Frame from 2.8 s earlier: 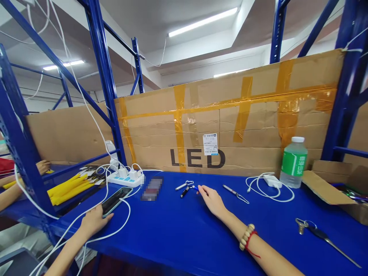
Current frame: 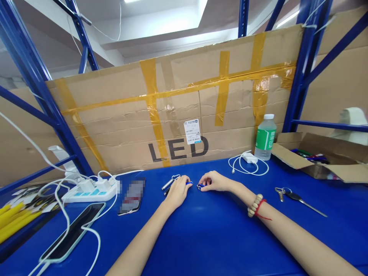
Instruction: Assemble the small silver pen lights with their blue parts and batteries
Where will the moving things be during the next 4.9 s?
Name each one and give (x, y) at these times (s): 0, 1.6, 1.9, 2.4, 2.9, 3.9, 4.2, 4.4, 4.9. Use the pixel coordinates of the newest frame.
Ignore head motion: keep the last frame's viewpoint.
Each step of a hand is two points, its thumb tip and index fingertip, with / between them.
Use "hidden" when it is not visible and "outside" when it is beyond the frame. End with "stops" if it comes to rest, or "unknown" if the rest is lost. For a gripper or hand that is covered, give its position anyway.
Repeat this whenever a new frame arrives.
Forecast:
blue pen light barrel: (189, 182) (182, 177) (184, 181) (185, 179) (182, 178) (187, 180) stops
blue pen light cap with clip: (201, 186) (202, 180) (200, 178) hidden hidden hidden hidden hidden hidden
left hand: (191, 182)/(190, 184) (186, 173)/(185, 176) (194, 176)/(186, 184) (194, 175)/(192, 172) (187, 174)/(189, 181) (188, 177)/(191, 186) (188, 176)/(190, 184) (188, 175)/(190, 184) (188, 174)/(186, 185)
right hand: (200, 189)/(197, 185) (201, 183)/(200, 182) (202, 177)/(202, 178) (197, 169)/(196, 171) (193, 172)/(195, 175) (188, 188)/(191, 185) (188, 185)/(190, 185) (190, 184)/(189, 184) (189, 184)/(193, 189)

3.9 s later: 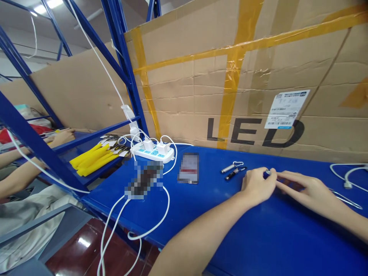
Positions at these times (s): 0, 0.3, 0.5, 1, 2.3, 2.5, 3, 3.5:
blue pen light barrel: (267, 173) (270, 172) (268, 172) (270, 173) (283, 185) (274, 177) (280, 184) (287, 188)
small button battery: hidden hidden hidden hidden (291, 185) (283, 184) (280, 186) (278, 192)
left hand: (273, 170)/(274, 182) (276, 169)/(275, 180) (275, 168)/(273, 180) (281, 166)/(270, 180) (306, 188)/(300, 188) (296, 178)/(291, 179) (302, 188)/(298, 187) (305, 191)/(300, 187)
right hand: (273, 184)/(270, 181) (277, 181)/(269, 180) (280, 181)/(269, 178) (285, 180)/(281, 188) (308, 164)/(289, 163) (301, 173)/(290, 175) (311, 195)/(308, 191) (307, 191)/(292, 187)

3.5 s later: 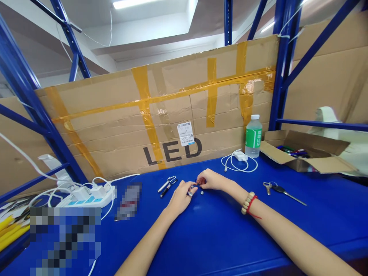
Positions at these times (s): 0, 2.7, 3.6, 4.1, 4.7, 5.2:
blue pen light barrel: (190, 189) (183, 188) (182, 185) (183, 185) hidden hidden
left hand: (196, 188)/(198, 185) (188, 179)/(193, 192) (190, 181)/(190, 186) (190, 181)/(187, 188) (183, 176)/(188, 183) (183, 177)/(186, 183)
right hand: (203, 186)/(197, 186) (196, 186)/(193, 185) (193, 176)/(191, 177) (186, 181)/(185, 182) (194, 185)/(197, 186) (200, 197)/(201, 193)

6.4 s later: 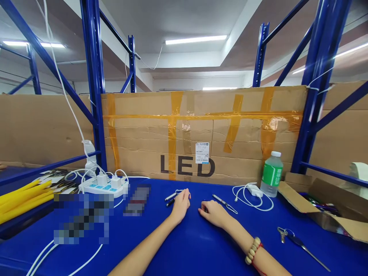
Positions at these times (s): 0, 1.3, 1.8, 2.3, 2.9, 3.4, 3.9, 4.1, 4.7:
blue pen light barrel: hidden hidden hidden hidden (184, 194) (195, 201) (197, 201) (197, 199) (199, 202)
small button battery: hidden hidden hidden hidden hidden (204, 192) (203, 195) (202, 196) (203, 201)
left hand: (188, 188)/(190, 198) (185, 185)/(186, 194) (186, 185)/(186, 195) (184, 186)/(184, 195) (193, 190)/(188, 194) (202, 203)/(200, 204) (200, 203)/(201, 203) (199, 201)/(202, 201) (201, 204)/(204, 203)
right hand: (200, 209)/(202, 213) (199, 209)/(202, 214) (199, 210)/(202, 214) (198, 210)/(201, 214) (199, 208)/(198, 205) (202, 193)/(201, 190) (204, 192)/(200, 189) (202, 196)/(201, 194) (202, 201)/(203, 202)

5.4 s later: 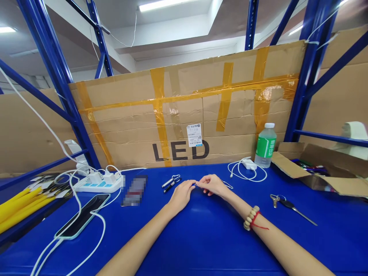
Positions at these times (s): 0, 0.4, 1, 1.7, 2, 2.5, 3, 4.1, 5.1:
blue pen light barrel: (193, 185) (192, 182) (193, 188) (192, 186) (194, 185) (194, 183) (191, 180) (186, 183) (187, 183)
blue pen light cap with clip: hidden hidden hidden hidden hidden hidden (203, 182) (195, 186) (196, 185)
left hand: (194, 186)/(198, 183) (193, 182)/(198, 181) (194, 189)/(197, 189) (194, 187)/(196, 187) (195, 187)/(199, 183) (196, 186)/(199, 182) (193, 182)/(196, 180) (192, 183)/(188, 186) (193, 182)/(189, 187)
right hand: (193, 184)/(199, 185) (196, 183)/(196, 181) (196, 187)/(198, 187) (193, 182)/(198, 188) (194, 182)/(199, 188) (194, 181)/(199, 186) (207, 179)/(208, 180) (195, 189)/(194, 189) (194, 188)/(197, 192)

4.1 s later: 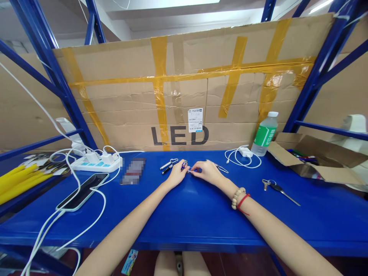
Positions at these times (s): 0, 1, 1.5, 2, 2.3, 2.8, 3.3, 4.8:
blue pen light cap with clip: (193, 169) (193, 168) (195, 158) (192, 160) stops
left hand: (190, 166)/(186, 169) (191, 165)/(187, 170) (189, 163)/(189, 167) (191, 166)/(190, 168) (192, 166)/(191, 168) (191, 165)/(193, 165) (191, 164)/(193, 165) (193, 165)/(191, 172)
right hand: (193, 172)/(192, 172) (192, 171)/(194, 174) (195, 160)/(193, 161) (193, 161)/(189, 160) (193, 161)/(190, 160) (194, 161)/(190, 158) (195, 164)/(191, 156) (193, 163)/(189, 160)

